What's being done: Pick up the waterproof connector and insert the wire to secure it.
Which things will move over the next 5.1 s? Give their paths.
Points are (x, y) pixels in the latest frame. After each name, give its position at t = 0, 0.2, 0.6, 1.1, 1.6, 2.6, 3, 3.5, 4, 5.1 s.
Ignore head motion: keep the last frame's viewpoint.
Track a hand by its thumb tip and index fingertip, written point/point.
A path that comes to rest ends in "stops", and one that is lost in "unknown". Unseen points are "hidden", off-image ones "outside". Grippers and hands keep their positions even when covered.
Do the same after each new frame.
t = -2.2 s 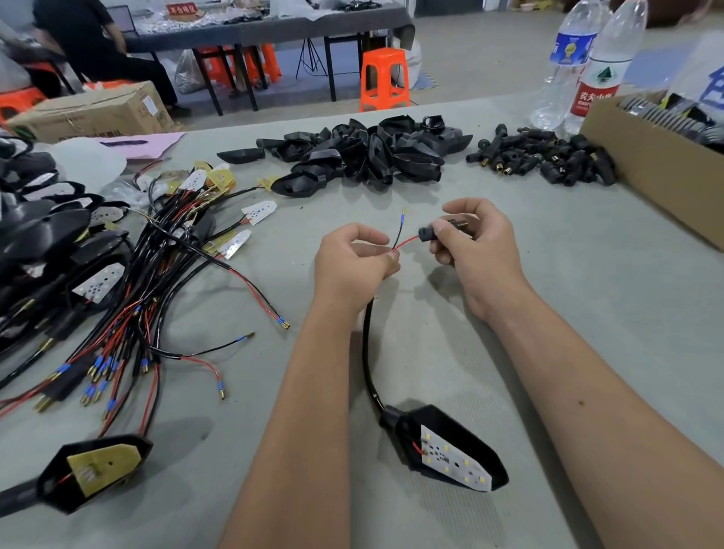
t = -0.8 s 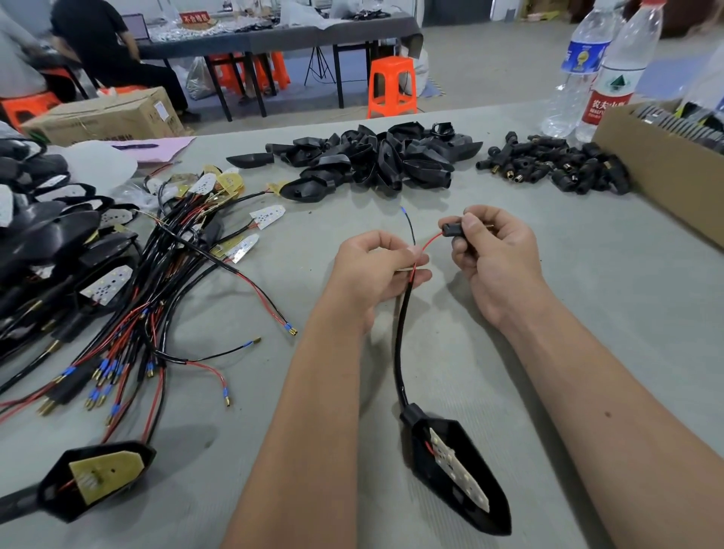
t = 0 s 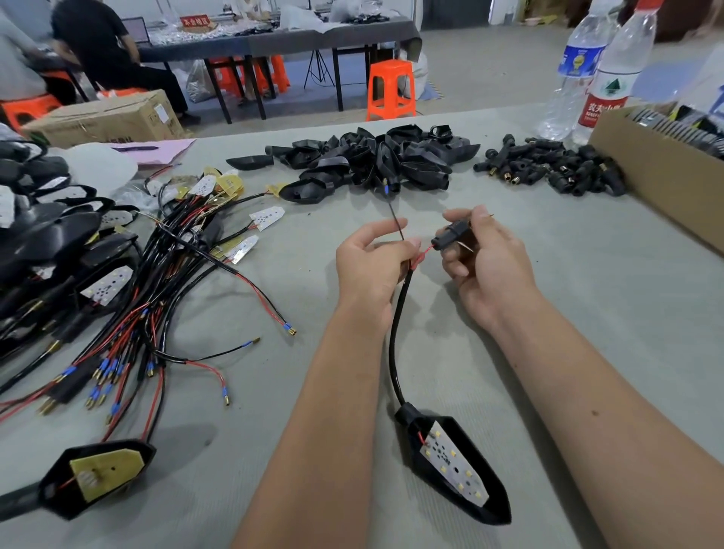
black LED turn signal housing with cable: (455, 466) (453, 463) (516, 480) (534, 486) (525, 479) (517, 461) (518, 464) (516, 463) (513, 463) (393, 408)
black cylindrical waterproof connector: (451, 234) (452, 234) (452, 236) (447, 239) (453, 241) (462, 232) (457, 232) (456, 232) (452, 230) (464, 247)
left hand: (417, 248)/(408, 229) (371, 215)/(383, 205) (380, 233)/(395, 221) (416, 256)/(420, 261) (419, 261)/(426, 250) (411, 243)/(412, 245) (426, 245)/(430, 243) (425, 245)/(430, 247) (425, 255)/(432, 248) (430, 264)/(436, 266)
right hand: (477, 211)/(446, 220) (478, 213)/(449, 218) (478, 215)/(452, 222) (471, 216)/(447, 226) (481, 215)/(458, 227) (494, 214)/(468, 219) (488, 212)/(462, 213) (479, 209)/(472, 223) (471, 209)/(466, 222) (530, 213)/(509, 223)

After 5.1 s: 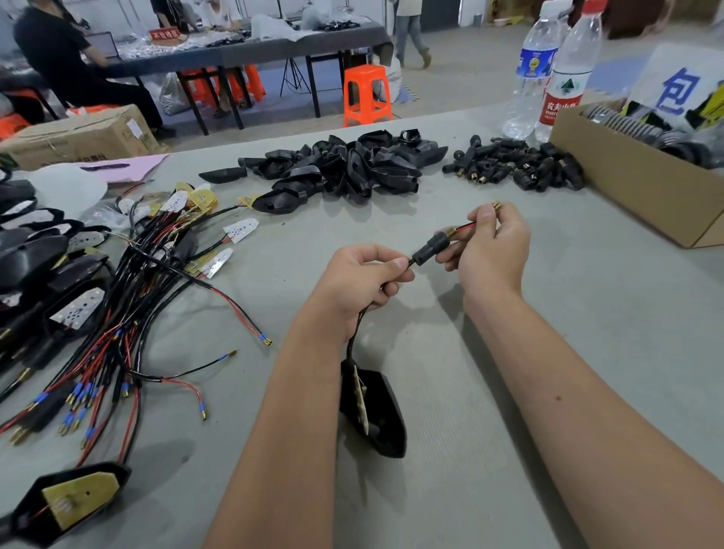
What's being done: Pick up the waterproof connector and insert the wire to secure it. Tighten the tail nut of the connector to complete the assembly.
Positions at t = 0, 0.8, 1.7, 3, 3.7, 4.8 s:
black LED turn signal housing with cable: (372, 409) (369, 412) (374, 342) (370, 276) (364, 251) (385, 254)
black cylindrical waterproof connector: (431, 248) (426, 248) (418, 246) (419, 226) (413, 229) (429, 233)
left hand: (400, 266)/(406, 267) (411, 260)/(420, 259) (402, 263)/(395, 260) (384, 242)/(387, 253) (390, 250)/(378, 243) (361, 252)/(358, 256)
right hand: (492, 212)/(472, 222) (488, 215)/(472, 226) (466, 212)/(458, 217) (439, 214)/(431, 226) (433, 220)/(424, 218) (447, 216)/(441, 227)

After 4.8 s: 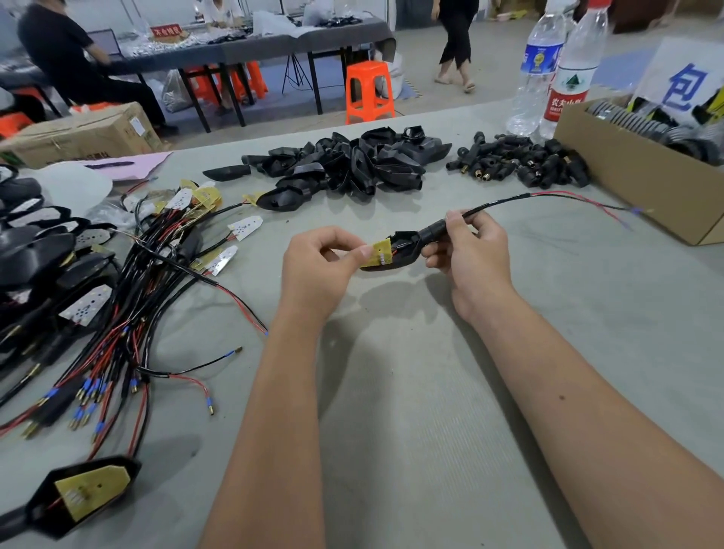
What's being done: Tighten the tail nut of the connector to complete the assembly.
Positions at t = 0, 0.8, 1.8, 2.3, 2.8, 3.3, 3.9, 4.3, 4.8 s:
black LED turn signal housing with cable: (389, 251) (386, 224) (385, 239) (380, 243) (368, 248) (344, 248) (318, 253) (312, 254) (351, 160)
black cylindrical waterproof connector: (433, 231) (434, 222) (427, 229) (421, 225) (410, 235) (387, 241) (362, 252) (357, 260) (356, 210)
left hand: (366, 250)/(362, 254) (360, 247)/(346, 228) (364, 235)/(340, 232) (365, 247)/(355, 251) (352, 253)/(344, 255) (328, 250)/(324, 249) (299, 247)/(297, 243) (295, 244)/(297, 240) (338, 222)/(365, 246)
right hand: (451, 214)/(445, 225) (459, 210)/(449, 218) (439, 211)/(427, 228) (448, 201)/(428, 221) (450, 212)/(439, 226) (423, 213)/(429, 223) (408, 258)/(404, 262) (395, 264)/(394, 270) (361, 205)/(345, 217)

